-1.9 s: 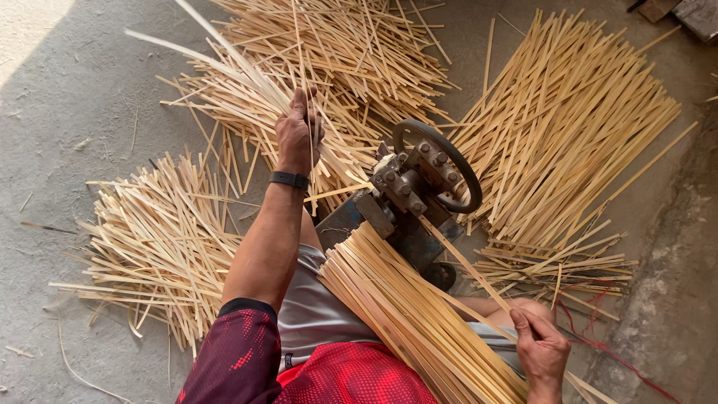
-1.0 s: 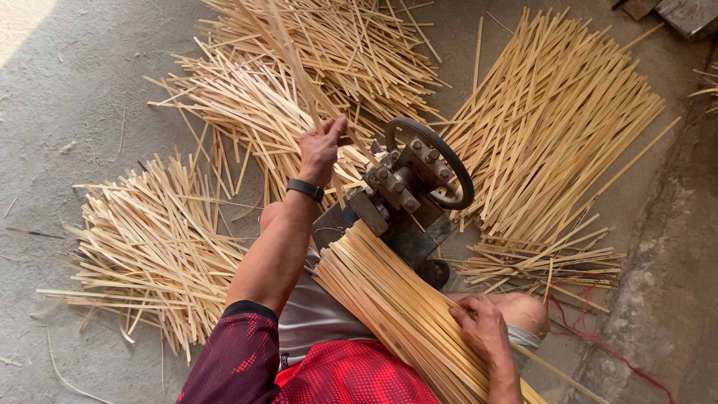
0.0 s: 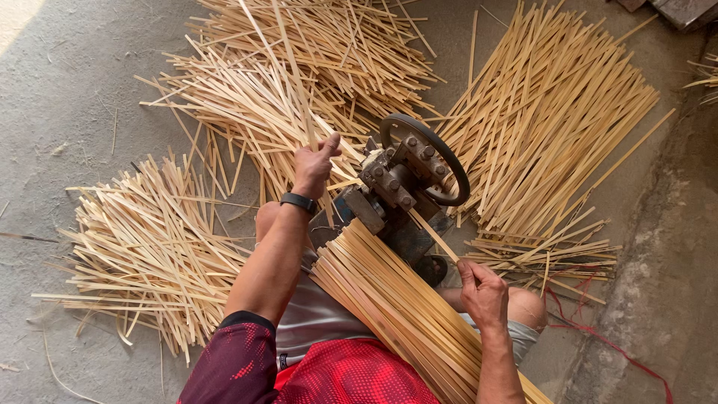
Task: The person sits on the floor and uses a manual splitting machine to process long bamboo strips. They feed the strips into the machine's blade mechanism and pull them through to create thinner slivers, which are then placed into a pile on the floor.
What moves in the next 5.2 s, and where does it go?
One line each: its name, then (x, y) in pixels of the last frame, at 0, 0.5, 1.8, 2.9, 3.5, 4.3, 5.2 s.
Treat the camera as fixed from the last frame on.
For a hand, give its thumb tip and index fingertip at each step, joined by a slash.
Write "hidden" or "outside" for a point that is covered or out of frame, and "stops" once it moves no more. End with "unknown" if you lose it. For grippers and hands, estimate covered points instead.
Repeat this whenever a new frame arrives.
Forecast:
bunch of thin bamboo slivers: (301, 107) (288, 101) (315, 98) (346, 99) (244, 89) (266, 103) hidden
long bamboo strip: (415, 215) (322, 139) hidden hidden hidden hidden hidden
long bamboo strip: hidden hidden (422, 220) (393, 141) (494, 296) hidden hidden
left hand: (335, 137)/(335, 144) (326, 133)/(331, 135) (350, 140)/(351, 142) (391, 154)/(400, 151) (289, 104)/(304, 112) (287, 133)/(294, 136) (239, 181)/(236, 176)
right hand: (459, 262)/(462, 258) (444, 302)/(448, 296) (463, 267)/(469, 258) (419, 260)/(428, 227) (530, 325)/(531, 330) (446, 309)/(451, 303) (476, 279)/(480, 270)

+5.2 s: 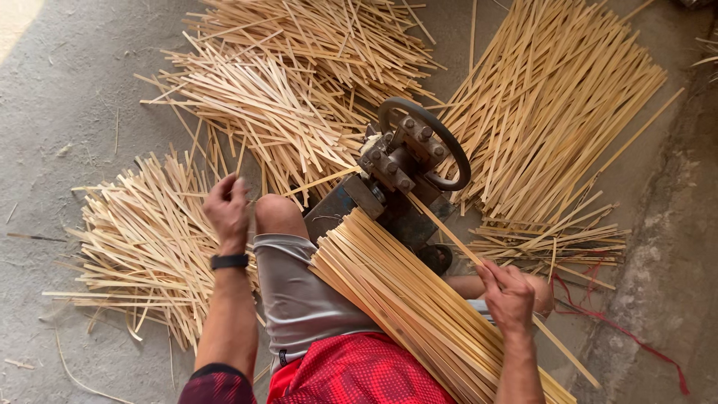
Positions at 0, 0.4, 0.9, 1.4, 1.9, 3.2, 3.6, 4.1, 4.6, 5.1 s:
long bamboo strip: (494, 278) (425, 206) (304, 92) (535, 172) (506, 283) hidden hidden hidden hidden hidden
long bamboo strip: hidden hidden hidden hidden hidden (519, 273) (432, 194) (298, 77) (585, 134) (520, 284)
left hand: (239, 180)/(236, 175) (346, 123)/(349, 123) (265, 48)/(283, 42) (471, 309)/(477, 298) (328, 103)/(332, 102) (353, 101)/(355, 101) (357, 109)/(362, 114) (277, 51)/(292, 50) (501, 285)/(497, 276) (334, 95)/(336, 94)
right hand: (478, 270)/(482, 261) (473, 264)/(476, 256) (468, 272)/(470, 256) (550, 276)/(542, 270) (501, 275)/(500, 277) (503, 266)/(505, 255) (479, 243)/(485, 232) (473, 256)/(478, 243) (548, 240)/(540, 234) (523, 283)/(527, 283)

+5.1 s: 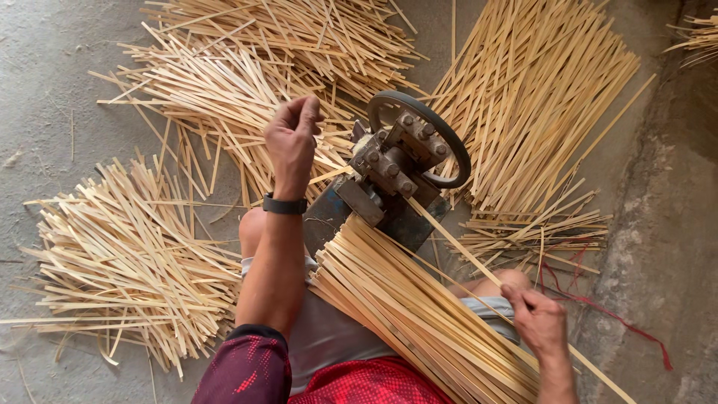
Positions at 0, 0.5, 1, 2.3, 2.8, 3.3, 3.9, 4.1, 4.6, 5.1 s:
bunch of thin bamboo slivers: hidden hidden hidden hidden hidden hidden (290, 92) (258, 90) (271, 104) (294, 102)
long bamboo strip: (505, 290) (351, 146) (280, 127) hidden hidden hidden hidden hidden hidden hidden
long bamboo strip: hidden hidden (503, 288) (294, 97) (565, 149) (498, 278) (341, 127) hidden hidden hidden
long bamboo strip: hidden hidden hidden hidden hidden hidden hidden (506, 312) (511, 286) (417, 205)
left hand: (313, 103)/(314, 101) (332, 117)/(340, 116) (262, 98)/(285, 90) (261, 31)/(282, 26) (460, 207)/(471, 214) (316, 110)/(324, 114) (328, 108)/(338, 108) (282, 97)/(297, 96) (299, 106)/(315, 117) (334, 121)/(337, 121)
right hand: (507, 289)/(510, 288) (462, 273)/(462, 271) (512, 298)/(513, 291) (458, 252)/(461, 235) (552, 240)/(533, 242) (499, 275)/(498, 274) (454, 289)/(455, 285) (475, 302)/(475, 297) (507, 280)/(506, 276) (468, 248)/(471, 245)

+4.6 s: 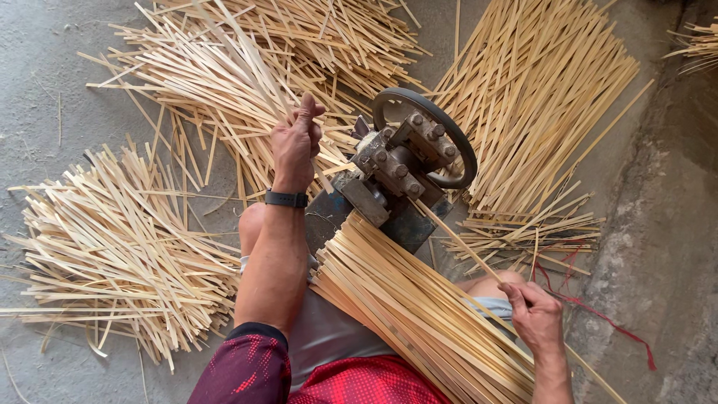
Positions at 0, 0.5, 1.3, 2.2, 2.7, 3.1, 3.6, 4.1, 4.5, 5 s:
bunch of thin bamboo slivers: (275, 95) (298, 94) (239, 90) (306, 77) (268, 81) (571, 199) (257, 78) (294, 97) (302, 93) (563, 212)
long bamboo strip: (510, 292) (421, 207) hidden hidden hidden hidden hidden hidden hidden hidden
long bamboo strip: hidden hidden (501, 281) (356, 132) (320, 140) (576, 105) (552, 291) (466, 252) (326, 114) hidden
left hand: (305, 100)/(321, 112) (341, 117)/(343, 116) (277, 90)/(300, 85) (334, 97)/(339, 104) (299, 76)/(316, 82) (464, 227)/(476, 225) (296, 74)/(306, 88) (334, 115)/(332, 112) (330, 104)/(334, 115) (443, 258)/(446, 264)
right hand: (507, 285)/(506, 281) (470, 252)/(472, 249) (504, 290)/(508, 278) (466, 263)/(467, 252) (463, 254)/(466, 234) (529, 230)/(513, 232) (568, 315)/(557, 318) (490, 281)/(493, 269) (476, 274)/(475, 264) (480, 269)/(502, 248)

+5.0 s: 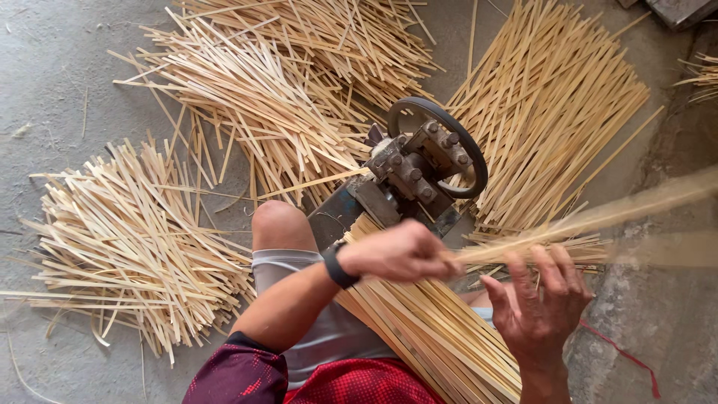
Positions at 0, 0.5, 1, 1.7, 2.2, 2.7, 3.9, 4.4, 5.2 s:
bunch of thin bamboo slivers: (572, 227) (551, 179) (308, 93) (326, 96) (284, 94) (308, 99) (287, 91) (313, 93) (538, 129)
long bamboo strip: hidden (533, 307) (497, 281) hidden hidden hidden hidden hidden hidden
long bamboo strip: hidden hidden hidden hidden (482, 308) (500, 296) hidden hidden hidden
long bamboo strip: hidden hidden hidden hidden hidden hidden (515, 300) (431, 213) (475, 181)
left hand: (452, 266)/(455, 273) (421, 215)/(429, 230) (346, 110)/(351, 120) (358, 118)/(366, 129) (328, 107)/(331, 108) (347, 115)/(348, 119) (314, 96)/(333, 94) (348, 115)/(352, 116) (467, 216)/(479, 217)
right hand: (489, 279)/(511, 259) (509, 302)/(515, 283) (482, 271)/(489, 268) (461, 271)/(466, 261) (475, 308)/(477, 300) (490, 284)/(492, 275) (509, 299)/(516, 289) (475, 267)/(479, 253) (496, 229)/(501, 200)

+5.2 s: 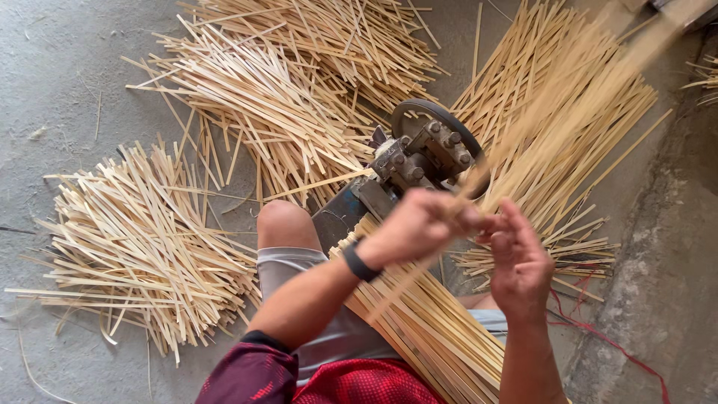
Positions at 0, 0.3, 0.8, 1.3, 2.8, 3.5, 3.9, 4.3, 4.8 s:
bunch of thin bamboo slivers: (538, 135) (561, 167) (299, 95) (343, 89) (315, 96) (210, 85) (314, 99) (323, 97) (281, 84)
long bamboo strip: (477, 185) (618, 192) (516, 304) (363, 143) hidden hidden hidden hidden hidden
long bamboo strip: hidden hidden hidden hidden hidden (500, 293) (480, 263) (378, 145) hidden
left hand: (469, 220)/(481, 221) (475, 213)/(485, 202) (328, 105)/(339, 117) (353, 113)/(366, 116) (345, 111)/(354, 124) (259, 99)/(283, 122) (352, 116)/(353, 122) (362, 117)/(365, 119) (306, 84)/(324, 84)
right hand: (497, 233)/(502, 204) (577, 257)/(557, 254) (515, 301)/(514, 305) (482, 275)/(484, 273) (470, 254)/(471, 257) (502, 301)/(504, 291) (480, 274)/(487, 260) (467, 286)/(466, 277) (481, 309)/(480, 300)

